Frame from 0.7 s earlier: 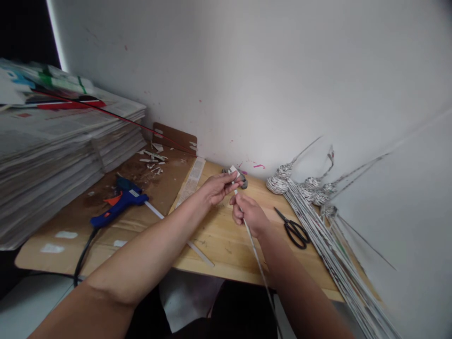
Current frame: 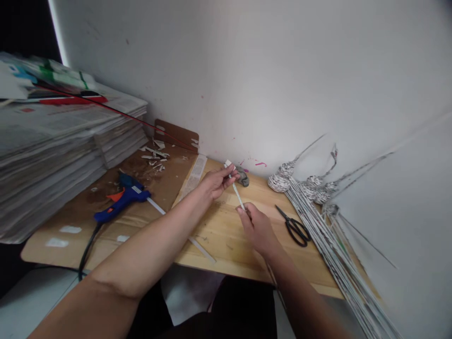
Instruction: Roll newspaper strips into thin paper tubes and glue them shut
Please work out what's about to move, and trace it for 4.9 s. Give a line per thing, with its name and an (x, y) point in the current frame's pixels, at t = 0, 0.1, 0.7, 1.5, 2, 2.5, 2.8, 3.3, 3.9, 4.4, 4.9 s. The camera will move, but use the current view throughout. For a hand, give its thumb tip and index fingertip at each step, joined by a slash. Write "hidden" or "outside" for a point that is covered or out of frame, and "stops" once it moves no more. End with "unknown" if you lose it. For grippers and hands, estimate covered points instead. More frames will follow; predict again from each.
thin rolled newspaper tube: (256, 235) (257, 237) (255, 246) (258, 243) (256, 247) (256, 249) (255, 249) (257, 249) (254, 249) stops
right hand: (238, 207)/(238, 214) (244, 212)/(242, 222) (254, 229)/(252, 247) (244, 222)/(244, 231) (252, 216)/(244, 231) (249, 219)/(241, 227) (247, 215)/(241, 229) (243, 211)/(237, 219) (243, 207)/(239, 218) (238, 203)/(233, 211) (238, 198)/(232, 207)

